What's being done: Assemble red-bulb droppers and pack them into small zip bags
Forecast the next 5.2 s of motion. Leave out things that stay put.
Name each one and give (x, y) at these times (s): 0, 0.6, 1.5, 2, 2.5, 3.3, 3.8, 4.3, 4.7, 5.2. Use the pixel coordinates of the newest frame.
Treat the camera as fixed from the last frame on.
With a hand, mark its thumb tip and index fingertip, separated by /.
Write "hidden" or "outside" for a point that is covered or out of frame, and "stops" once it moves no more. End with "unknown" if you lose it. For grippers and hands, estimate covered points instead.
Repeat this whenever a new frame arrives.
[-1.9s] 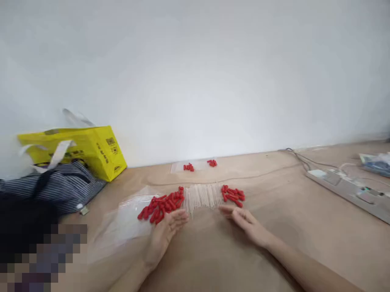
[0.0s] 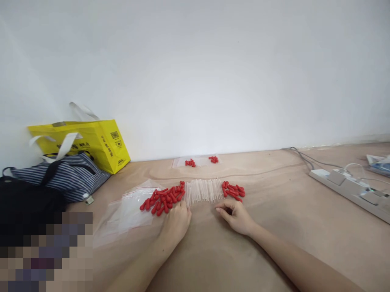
red rubber bulb: hidden hidden (226, 195) (212, 203) (213, 205) (215, 208) (216, 205) (216, 210) stops
clear glass dropper tube: hidden (191, 214) (201, 206) (200, 206) (200, 207) (202, 210) (202, 207) (204, 211) stops
left hand: (185, 209)/(185, 212) (187, 217)/(186, 223) (197, 209)/(199, 212) (197, 206)/(199, 210) (199, 208)/(205, 208) (200, 212)/(208, 213) (202, 207)/(206, 208) (202, 209)/(204, 214) stops
right hand: (217, 210)/(214, 213) (231, 194)/(229, 191) (225, 198)/(223, 197) (211, 205)/(206, 204) (211, 207)/(208, 207) (210, 211)/(208, 212) (211, 207)/(209, 207) (211, 213)/(211, 213) stops

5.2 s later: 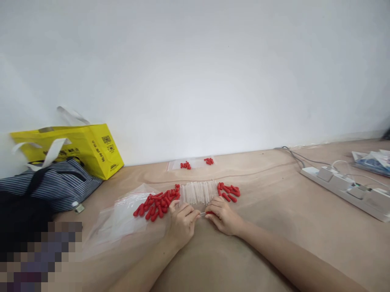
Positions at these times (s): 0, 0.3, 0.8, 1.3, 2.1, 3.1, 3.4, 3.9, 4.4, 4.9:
red rubber bulb: (210, 213) (210, 199) (233, 171) (232, 180) hidden hidden hidden (239, 183) stops
clear glass dropper tube: (199, 214) (200, 207) (234, 187) hidden hidden hidden hidden (243, 196) stops
red rubber bulb: hidden hidden hidden hidden hidden hidden (232, 188) (222, 199) (209, 215) (211, 213)
clear glass dropper tube: hidden hidden hidden hidden hidden hidden (202, 205) (197, 217) stops
left hand: (197, 213)/(200, 217) (197, 209)/(201, 211) (193, 209)/(192, 202) (193, 210)/(193, 205) (203, 205)/(200, 202) (205, 188)/(203, 191) (196, 208)/(198, 210) (192, 221)/(195, 218) (196, 220)/(196, 218) (192, 216)/(192, 219)
right hand: (207, 216)/(205, 218) (207, 204)/(208, 195) (229, 177)/(229, 180) (232, 182)/(233, 187) (230, 186)/(234, 189) (231, 188)/(232, 188) (231, 188)/(232, 189) (213, 205)/(211, 205) (210, 216)/(206, 217) (210, 214)/(207, 217)

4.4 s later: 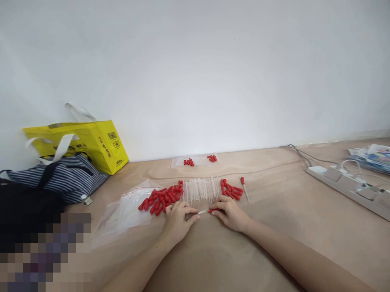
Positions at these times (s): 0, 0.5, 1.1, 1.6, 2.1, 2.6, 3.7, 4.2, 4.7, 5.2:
red rubber bulb: (212, 211) (213, 209) (214, 211) (212, 217) (214, 213) (211, 214) (210, 216) (213, 208) (234, 171) (234, 184)
clear glass dropper tube: (199, 213) (200, 211) (201, 214) (200, 217) (200, 215) (200, 214) (199, 217) (201, 213) (235, 192) (246, 197)
right hand: (212, 212)/(209, 213) (212, 210)/(210, 213) (210, 213)/(209, 216) (210, 217)/(209, 218) (210, 216)/(207, 214) (212, 215)/(208, 212) (209, 218)/(206, 220) (210, 211)/(210, 210) (231, 175)/(229, 169) (236, 182)/(241, 185)

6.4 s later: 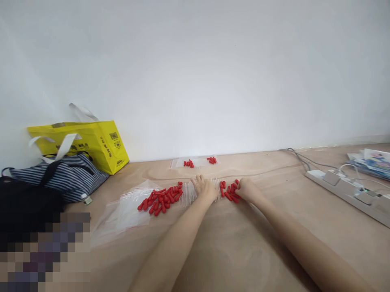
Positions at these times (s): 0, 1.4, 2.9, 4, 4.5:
left hand: (215, 189)/(210, 186) (197, 216)/(196, 219) (199, 218)/(200, 223) (198, 215)/(201, 218) (196, 215)/(199, 221)
right hand: (239, 192)/(239, 196) (210, 216)/(209, 217) (208, 220)/(207, 223) (210, 218)/(209, 214) (207, 220)/(208, 222)

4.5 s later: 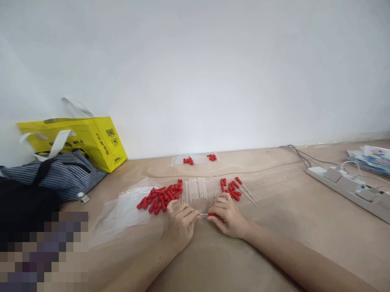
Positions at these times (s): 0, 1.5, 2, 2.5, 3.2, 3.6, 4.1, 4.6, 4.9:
red rubber bulb: (213, 215) (243, 171) (237, 179) hidden hidden hidden (235, 185) stops
clear glass dropper tube: (200, 215) (235, 188) (249, 195) hidden hidden (248, 196) stops
red rubber bulb: hidden hidden hidden hidden (233, 184) (218, 189) (209, 208) (211, 213) (212, 215)
clear glass dropper tube: hidden hidden hidden hidden hidden (206, 195) (197, 210) (199, 213) (199, 216)
left hand: (197, 213)/(200, 219) (201, 215)/(203, 208) (202, 216)/(204, 217) (204, 202)/(204, 199) (208, 187)/(206, 185) (201, 196)/(202, 198) (190, 211)/(196, 212) (190, 214)/(199, 215) (190, 217)/(200, 217)
right hand: (208, 218)/(208, 220) (237, 171)/(237, 169) (237, 180)/(236, 175) (235, 193)/(239, 194) (234, 187)/(240, 193) (219, 190)/(221, 194) (208, 211)/(205, 211) (206, 214)/(208, 216) (206, 220)/(209, 219)

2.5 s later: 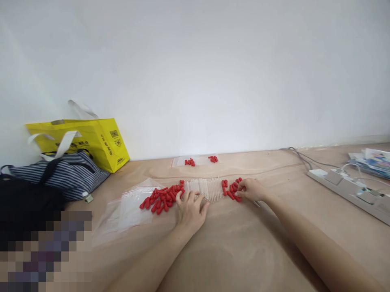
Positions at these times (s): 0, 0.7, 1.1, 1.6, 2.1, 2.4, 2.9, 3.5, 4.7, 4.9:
red rubber bulb: hidden (235, 185) (220, 190) (211, 208) (213, 213) (214, 215) (212, 214) (210, 215) (212, 213) (213, 205)
clear glass dropper tube: hidden hidden (208, 195) (199, 210) (201, 213) (201, 216) (200, 214) (200, 215) (199, 215) (201, 212)
left hand: (206, 202)/(206, 199) (210, 187)/(207, 185) (203, 196)/(203, 198) (192, 211)/(198, 212) (192, 214)/(201, 215) (192, 216)/(202, 217) (200, 211)/(203, 211) (199, 214)/(204, 217) stops
right hand: (236, 194)/(241, 195) (236, 188)/(241, 194) (221, 190)/(223, 194) (210, 211)/(207, 211) (208, 214)/(210, 216) (208, 220)/(210, 219) (209, 214)/(209, 215) (211, 215)/(207, 214) (209, 215)/(208, 216) (207, 212)/(207, 204)

